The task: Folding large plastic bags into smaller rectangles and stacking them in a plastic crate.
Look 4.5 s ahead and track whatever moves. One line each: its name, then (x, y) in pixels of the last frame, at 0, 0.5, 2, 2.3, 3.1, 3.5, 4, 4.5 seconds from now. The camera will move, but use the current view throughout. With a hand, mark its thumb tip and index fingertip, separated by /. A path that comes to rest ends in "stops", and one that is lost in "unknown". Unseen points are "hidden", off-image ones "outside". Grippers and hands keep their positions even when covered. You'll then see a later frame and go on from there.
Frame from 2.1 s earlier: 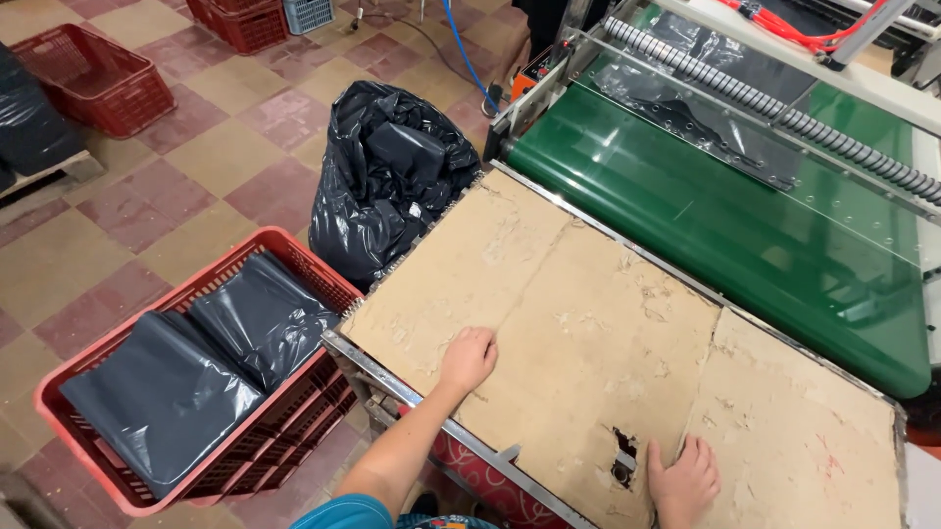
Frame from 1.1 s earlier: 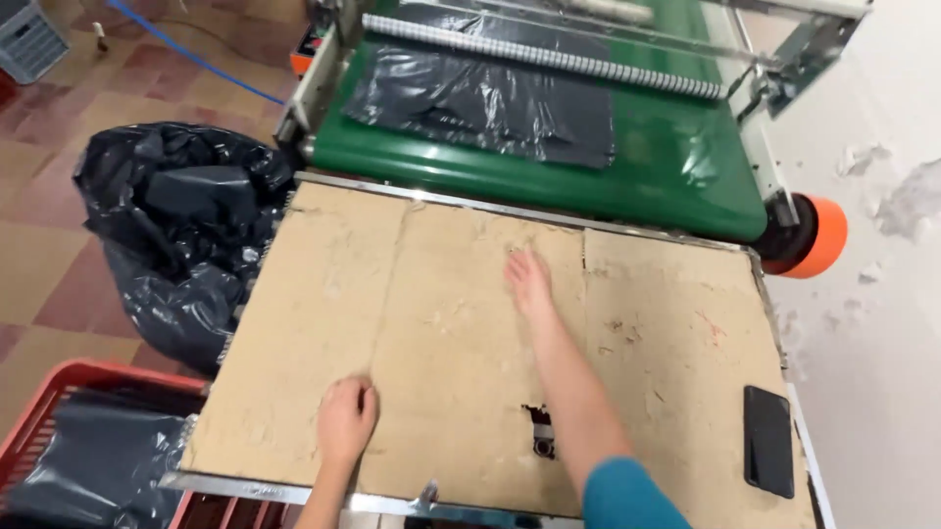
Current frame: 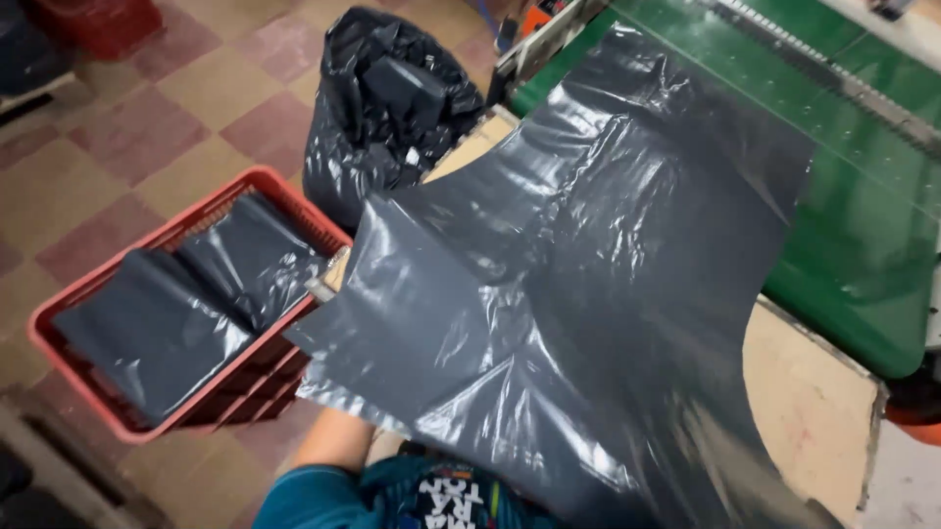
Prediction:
large black plastic bag: (588, 294) (603, 336) (597, 312) (600, 317) (606, 289) (594, 282) (588, 285) (594, 305)
left hand: (405, 232)/(403, 219) (412, 320)/(422, 321) (397, 298)/(389, 302) (390, 301)/(382, 308) (520, 303)/(519, 265) (586, 287)/(589, 251) (592, 276)/(595, 244) (542, 250)/(525, 243)

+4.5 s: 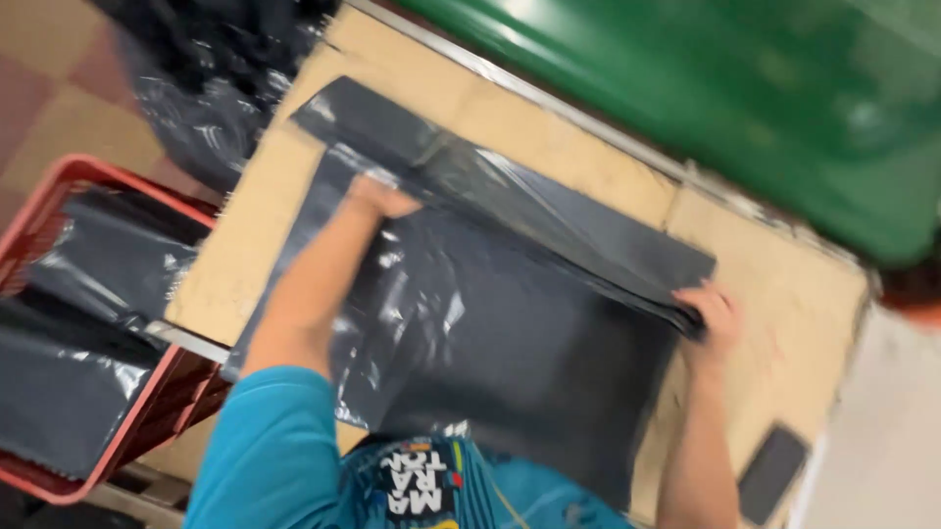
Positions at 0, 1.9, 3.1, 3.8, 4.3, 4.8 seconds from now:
large black plastic bag: (485, 294) (500, 269) (467, 327) (477, 316) (482, 334) (496, 413)
left hand: (443, 195)/(427, 183) (348, 104)/(343, 105) (466, 398)/(467, 349) (416, 279)/(407, 224) (355, 368)/(355, 360) (469, 322)/(469, 359)
right hand: (686, 303)/(678, 296) (744, 255)/(754, 253) (442, 389)/(471, 345) (576, 320)/(616, 295) (414, 401)/(428, 355) (493, 450)/(480, 439)

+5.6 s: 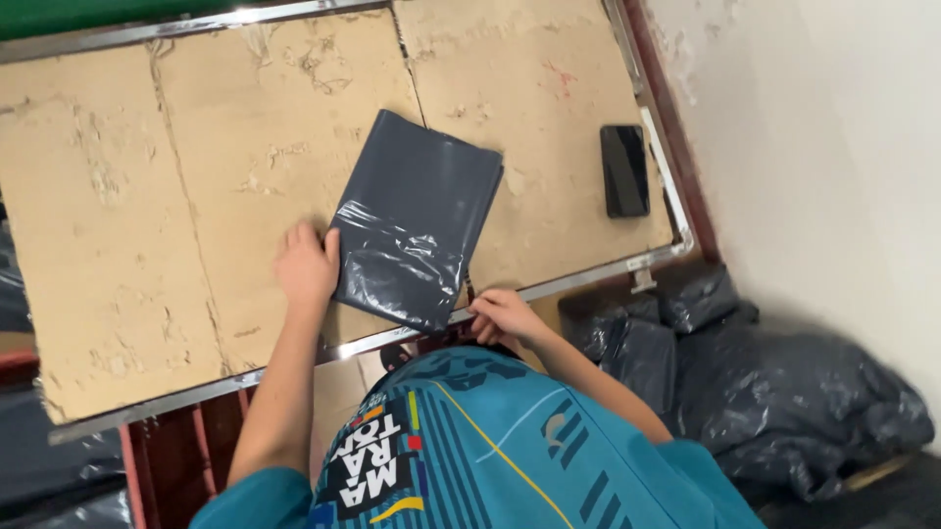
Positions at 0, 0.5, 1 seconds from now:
large black plastic bag: (416, 220) (416, 228) (275, 287)
left hand: (334, 230)/(316, 232) (380, 191)/(366, 180) (194, 345)/(156, 341)
right hand: (472, 298)/(469, 310) (467, 212)/(490, 190) (332, 235)/(318, 195)

